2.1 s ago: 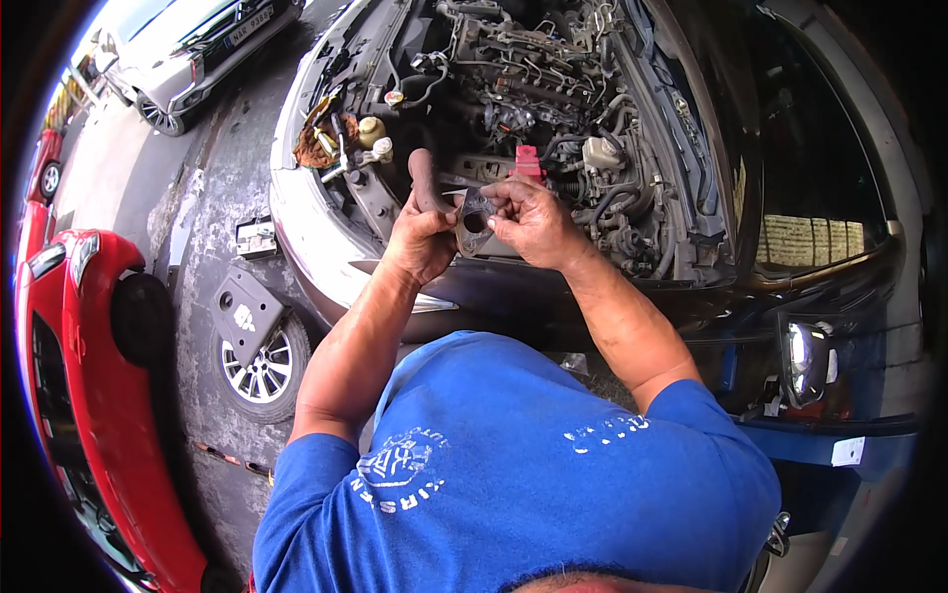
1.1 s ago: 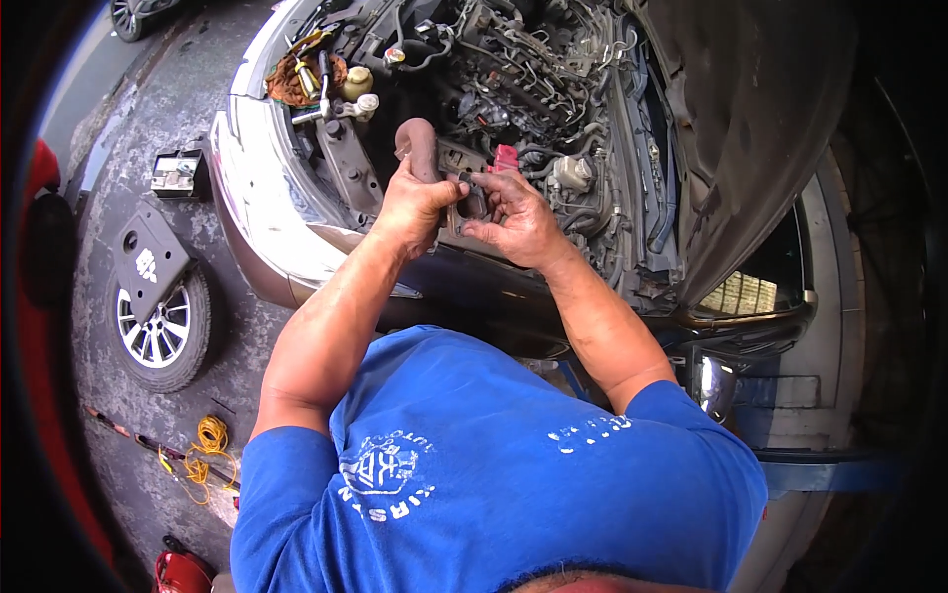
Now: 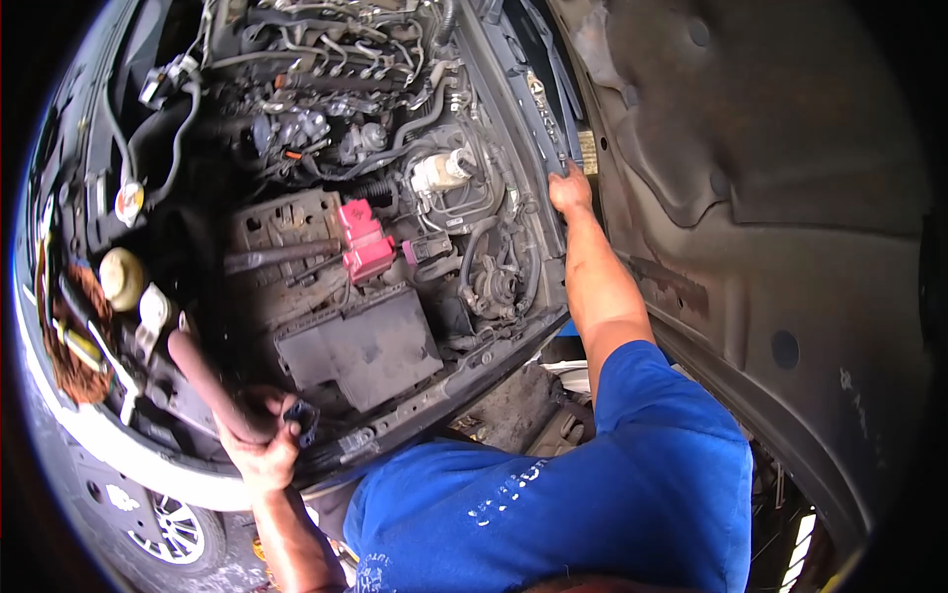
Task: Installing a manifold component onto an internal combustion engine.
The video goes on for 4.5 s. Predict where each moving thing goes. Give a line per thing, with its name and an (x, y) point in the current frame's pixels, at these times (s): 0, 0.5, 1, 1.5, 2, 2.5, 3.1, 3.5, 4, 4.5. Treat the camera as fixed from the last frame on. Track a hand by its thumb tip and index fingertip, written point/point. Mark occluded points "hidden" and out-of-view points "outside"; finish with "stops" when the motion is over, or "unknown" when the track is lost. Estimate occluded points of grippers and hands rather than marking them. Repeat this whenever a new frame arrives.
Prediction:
curved rusty metal pipe with flange: (215, 394) (218, 389) (219, 391) (217, 389) (226, 384) (236, 404) (315, 446) (421, 453) (452, 435) (434, 438)
silver flange bolt: hidden hidden hidden (540, 114) (533, 188) (404, 326) (397, 421) (455, 432) (456, 413) (459, 428)
silver flange bolt: hidden hidden hidden hidden (536, 207) (423, 327) (424, 422) hidden hidden hidden
left hand: (297, 425)/(233, 368) (306, 426)/(265, 385) (305, 438)/(274, 410) (303, 430)/(271, 406) (318, 439)/(279, 404) (313, 463)/(226, 344) (402, 493)/(296, 376) (485, 484)/(391, 389) (492, 455)/(455, 406) (487, 458)/(414, 387)
right hand: (551, 170)/(567, 159) (549, 163)/(558, 162) (558, 123)/(562, 120) (541, 111)/(544, 121) (542, 192)/(539, 188) (421, 316)/(413, 309) (413, 408)/(403, 406) (461, 417)/(452, 425) (456, 401)/(453, 411) (468, 418)/(467, 426)

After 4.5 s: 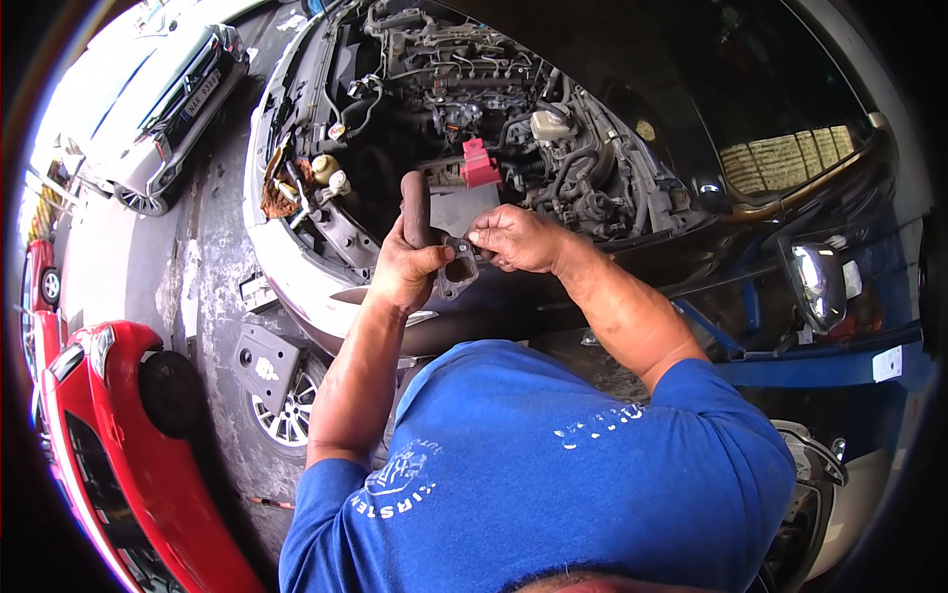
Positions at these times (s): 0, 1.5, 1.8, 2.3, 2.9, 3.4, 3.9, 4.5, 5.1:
curved rusty metal pipe with flange: (416, 211) (392, 211) (386, 212) (382, 211) (379, 216) (381, 217) (373, 212) (351, 206) (393, 170)
silver flange bolt: (459, 242) (438, 208) (438, 210) (439, 210) (433, 209) (434, 214) (429, 209) (393, 205) (424, 173)
silver flange bolt: hidden (449, 260) (451, 258) (454, 258) (451, 254) (449, 258) (445, 251) (422, 238) (433, 207)
left hand: (455, 254)/(427, 189) (430, 218)/(411, 185) (430, 222)/(408, 184) (435, 225)/(404, 202) (429, 225)/(401, 207) (427, 228)/(398, 202) (417, 223)/(390, 189) (385, 216)/(377, 204) (418, 181)/(414, 171)
right hand: (468, 235)/(471, 249) (459, 256)/(450, 259) (470, 252)/(457, 248) (465, 251)/(462, 241) (456, 262)/(463, 234) (453, 269)/(446, 207) (447, 258)/(430, 206) (426, 251)/(405, 198) (437, 219)/(425, 165)

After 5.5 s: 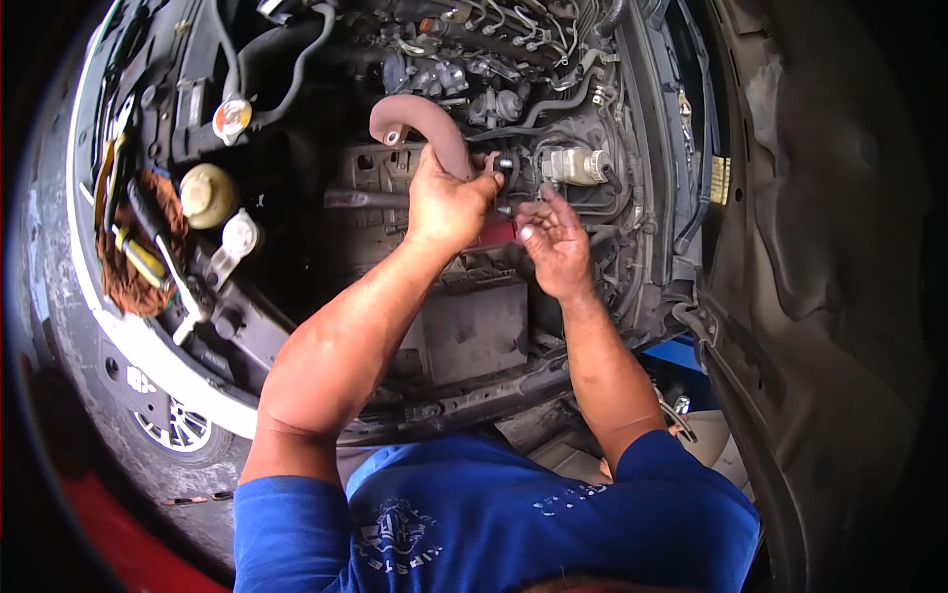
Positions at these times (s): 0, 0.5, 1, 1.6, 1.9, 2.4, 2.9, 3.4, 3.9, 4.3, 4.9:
curved rusty metal pipe with flange: (440, 130) (474, 74) (465, 74) (446, 75) stops
left hand: (499, 173)/(471, 150) (503, 109)/(478, 96) (496, 109)/(466, 96) (472, 108)/(452, 94) (481, 112)/(469, 107) (471, 112)/(460, 106) stops
right hand: (523, 231)/(543, 185) (483, 166)/(495, 153) (467, 139)/(474, 131) (448, 133)/(452, 116) (445, 141)/(448, 124) (434, 145)/(434, 132) (440, 136)/(445, 123) stops

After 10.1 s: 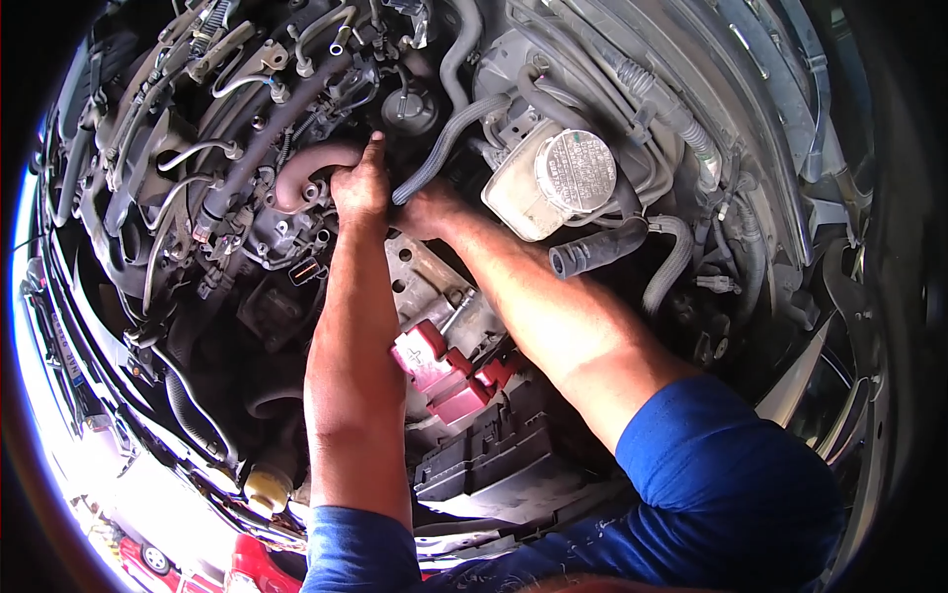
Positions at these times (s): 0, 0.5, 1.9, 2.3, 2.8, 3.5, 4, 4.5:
left hand: (378, 135)/(373, 154) (376, 132)/(380, 157) (366, 136)/(388, 147) (365, 133)/(382, 152) (367, 125)/(383, 148) (361, 124)/(389, 147) (352, 125)/(385, 136) (366, 124)/(384, 146)
right hand: (379, 204)/(373, 175) (378, 210)/(374, 177) (382, 210)/(376, 173) (401, 184)/(405, 170) (392, 179)/(406, 155) (390, 181)/(407, 144) (387, 181)/(408, 142) (395, 177)/(407, 158)

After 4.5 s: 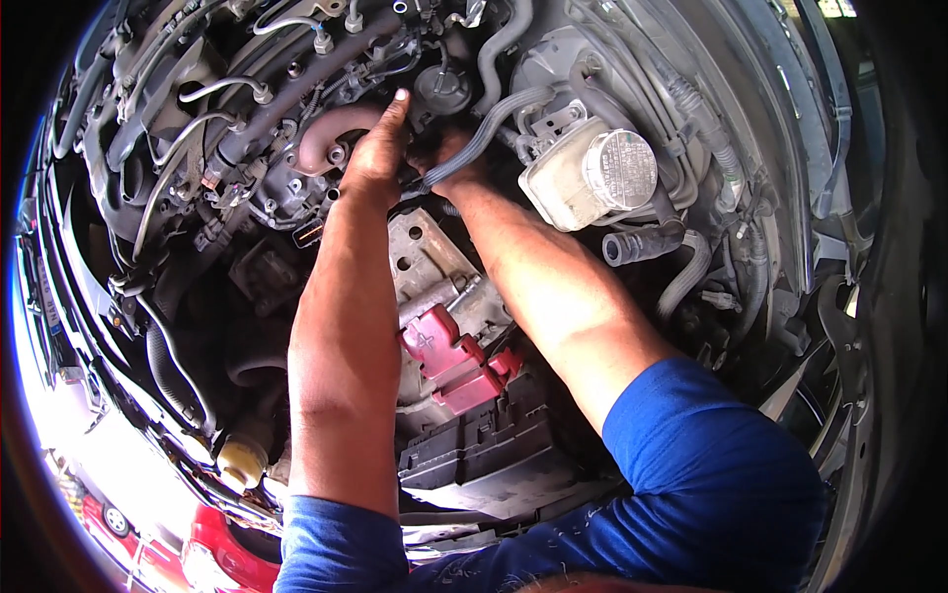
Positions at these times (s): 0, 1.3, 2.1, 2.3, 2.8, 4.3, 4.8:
left hand: (402, 94)/(411, 121) (408, 98)/(417, 119) (404, 100)/(425, 113) (402, 102)/(426, 108) (392, 100)/(415, 105) (404, 98)/(420, 118) (396, 100)/(418, 115)

